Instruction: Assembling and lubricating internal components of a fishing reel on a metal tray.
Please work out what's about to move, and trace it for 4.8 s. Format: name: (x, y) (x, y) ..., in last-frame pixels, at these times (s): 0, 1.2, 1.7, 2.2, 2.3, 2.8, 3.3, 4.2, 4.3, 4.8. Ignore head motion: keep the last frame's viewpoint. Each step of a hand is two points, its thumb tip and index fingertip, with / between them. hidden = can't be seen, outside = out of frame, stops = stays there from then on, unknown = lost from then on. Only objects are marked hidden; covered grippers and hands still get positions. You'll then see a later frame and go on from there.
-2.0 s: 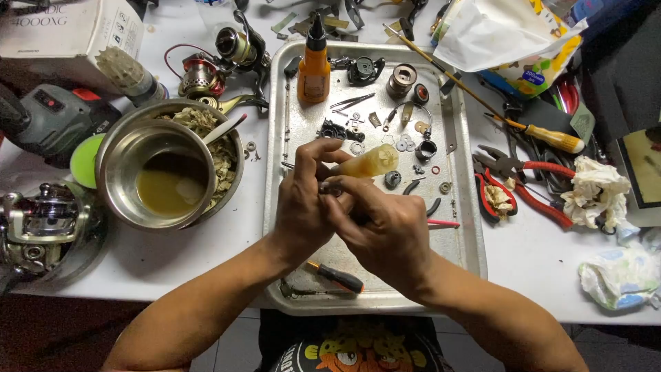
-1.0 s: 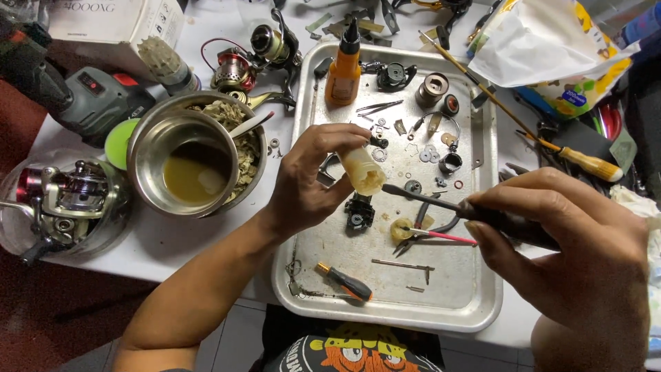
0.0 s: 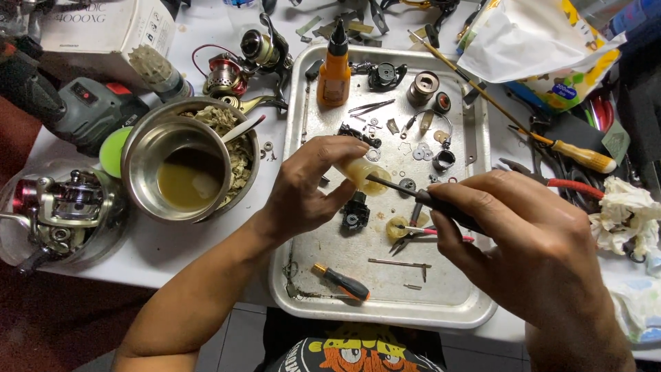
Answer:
translucent grease tube: (364, 174) (353, 181) (348, 185) (352, 188) (351, 187) (339, 182) (348, 167) (340, 167) (339, 166) (323, 159)
black-handled flat screwdriver: (434, 203) (469, 222) (414, 215) (410, 210) (411, 211) (407, 224) (418, 205) (419, 193) (418, 192) (434, 179)
left hand: (358, 178)/(361, 152) (356, 180)/(348, 159) (341, 181)/(349, 169) (358, 194)/(357, 171) (358, 191)/(354, 169) (365, 178)/(340, 159) (362, 172)/(352, 121) (353, 163)/(342, 140) (350, 161)/(341, 140) (341, 154)/(329, 129)
right hand: (430, 210)/(432, 189) (464, 236)/(467, 211) (434, 242)/(419, 222) (423, 233)/(413, 206) (423, 228)/(408, 203) (401, 237)/(396, 210) (410, 215)/(406, 193) (415, 204)/(411, 186) (417, 201)/(409, 183) (443, 189)/(429, 164)

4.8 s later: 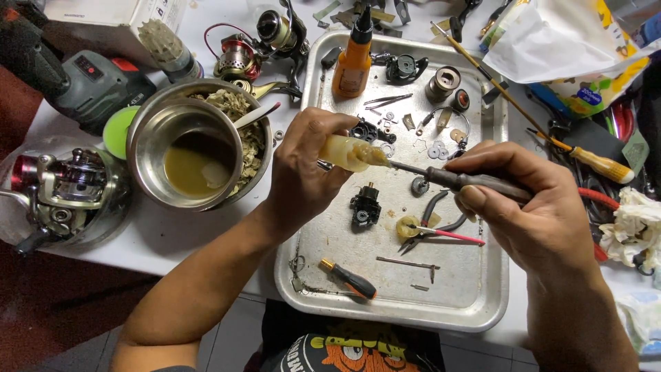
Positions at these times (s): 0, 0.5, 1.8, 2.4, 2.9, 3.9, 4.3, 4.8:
translucent grease tube: (344, 153) (354, 185) (394, 165) (406, 164) stops
black-handled flat screwdriver: (461, 181) (522, 172) (533, 182) (508, 217) (495, 220) (474, 218) (455, 219) (456, 221)
small round grease cap: (408, 228) (408, 228) (408, 228) (408, 228) (409, 227) (397, 220) (392, 222) (397, 217)
pink-handled small brush: (447, 235) (447, 235) (447, 235) (447, 235) (447, 233) (446, 228) (436, 220) (431, 251)
left hand: (362, 149)/(352, 122) (386, 195)/(386, 149) (396, 185)/(406, 133) (409, 224)/(395, 203) (405, 244)/(407, 214) (386, 235)/(393, 215) (386, 235)/(402, 204) (390, 234)/(400, 195)
right hand: (470, 193)/(455, 165) (548, 188)/(529, 155) (556, 199)/(536, 169) (533, 233)/(505, 205) (464, 243)/(485, 235) (456, 244)/(465, 226) (442, 238)/(453, 227) (447, 235)/(454, 220)

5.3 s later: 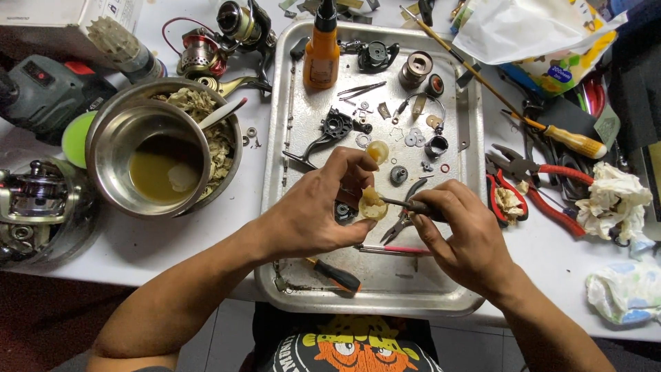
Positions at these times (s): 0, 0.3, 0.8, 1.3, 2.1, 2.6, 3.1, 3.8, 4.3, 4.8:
black-handled flat screwdriver: (418, 208) (421, 209) (437, 208) (457, 211) (429, 200) (456, 198) (431, 205) (425, 201) (454, 195) (437, 196)
small round grease cap: (372, 208) (376, 200) (380, 199) (380, 199) (374, 190) (372, 183) (378, 196) (378, 201) stops
left hand: (369, 222)/(374, 165) (372, 216)/(375, 156) (378, 217)/(373, 163) (377, 218)/(370, 173) (369, 207)/(361, 160) (365, 198)/(356, 152) (368, 215)/(364, 161) stops
right hand: (416, 211)/(410, 198) (414, 213)/(409, 198) (437, 207)/(435, 198) (463, 217)/(466, 196) (432, 212)/(436, 186) (461, 212)/(464, 186) (442, 211)/(423, 202) (434, 213)/(419, 193) (452, 209)/(453, 188) (439, 206)/(438, 185)

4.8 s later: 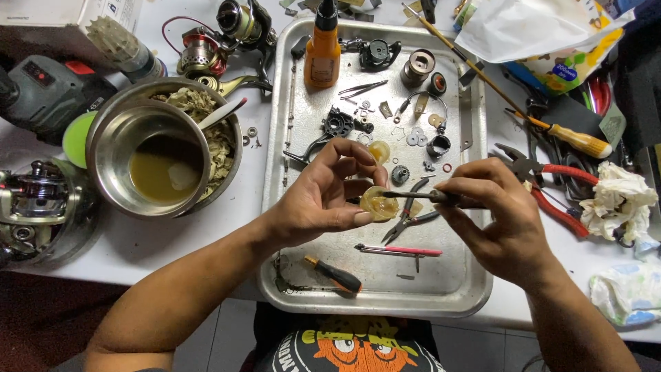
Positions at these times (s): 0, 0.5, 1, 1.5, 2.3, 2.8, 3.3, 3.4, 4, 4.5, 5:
black-handled flat screwdriver: (439, 197) (430, 213) (478, 217) (499, 198) (488, 182) (450, 202) (450, 202) (445, 203) (470, 207) (429, 214) (422, 215)
small round grease cap: (379, 204) (383, 212) (379, 203) (373, 194) (374, 189) (381, 194) (384, 198) (385, 202) (380, 196) (375, 191) (378, 195)
left hand: (367, 218)/(367, 165) (372, 227)/(374, 173) (370, 221)/(371, 171) (366, 217)/(361, 163) (372, 211)/(365, 159) (378, 214)/(372, 164) (381, 219)/(376, 168) (380, 222)/(375, 171) (379, 217)/(368, 166) stops
right hand: (441, 208)/(440, 186) (441, 221)/(418, 212) (485, 230)/(476, 206) (503, 206)/(500, 191) (495, 181)/(478, 178) (459, 204)/(440, 203) (452, 212)/(454, 195) (444, 212)/(447, 195) (470, 214)/(475, 197) (426, 224)/(435, 204) (431, 225)/(418, 217)

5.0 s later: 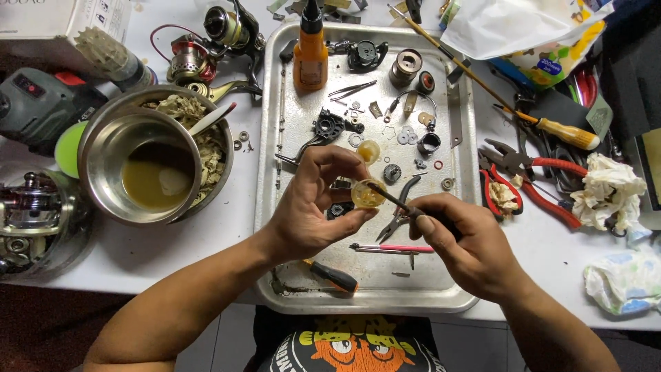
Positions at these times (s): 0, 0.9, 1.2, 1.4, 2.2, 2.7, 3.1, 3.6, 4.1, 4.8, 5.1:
black-handled flat screwdriver: (412, 212) (423, 182) (402, 178) (402, 178) (427, 196) (375, 206) (366, 188) (378, 197) (388, 199) (402, 216) (385, 199)
small round grease cap: (368, 194) (367, 193) (368, 198) (370, 199) (376, 226) stops
small stained tissue wad: (502, 196) (502, 196) (502, 196) (502, 196) (502, 196) (502, 196) (507, 196) (552, 197) (401, 176) (472, 147) (468, 133)
left hand: (370, 214)/(356, 164) (374, 215)/(354, 168) (377, 216)/(358, 180) (374, 208)/(363, 183) (341, 181)/(327, 162) (383, 231)/(392, 203) (373, 205)/(379, 195) (379, 208)/(395, 201) (387, 207)/(403, 214) (396, 223)/(408, 228) (384, 220)/(393, 208)
right hand: (421, 221)/(408, 215) (373, 219)/(408, 191) (359, 220)/(381, 184) (359, 219)/(385, 182) (415, 212)/(407, 203) (401, 206)/(353, 214) (510, 210)/(501, 182) (565, 201)/(554, 190) (421, 181)/(406, 161) (471, 148)/(464, 139) (478, 144)/(470, 135)

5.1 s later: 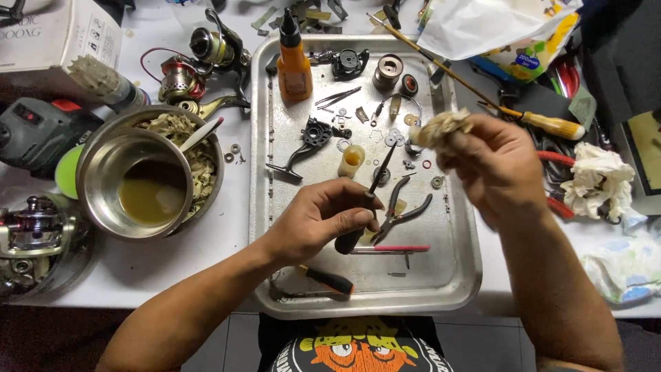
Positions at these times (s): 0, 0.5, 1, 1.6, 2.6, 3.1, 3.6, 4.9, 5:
black-handled flat screwdriver: (368, 199) (368, 204) (361, 201) (354, 191) (350, 173) (363, 188) (327, 163) (321, 162) (322, 160)
small stained tissue wad: (441, 130) (413, 168) (415, 166) (385, 176) (447, 140) (388, 163) (356, 179) (546, 134) (525, 135)
left hand: (367, 219)/(377, 208) (373, 222)/(371, 206) (365, 217)/(362, 200) (359, 201)/(368, 199) (350, 192)/(346, 187) (358, 204)/(363, 201) (356, 199)/(339, 173) (323, 172)/(339, 180) (317, 178)/(339, 177)
right hand: (453, 140)/(446, 132) (416, 182)/(406, 161) (408, 180)/(408, 168) (392, 190)/(384, 178) (456, 156)/(447, 139) (388, 180)/(383, 163) (363, 190)/(351, 170) (532, 127)/(548, 126) (541, 119)/(559, 115)

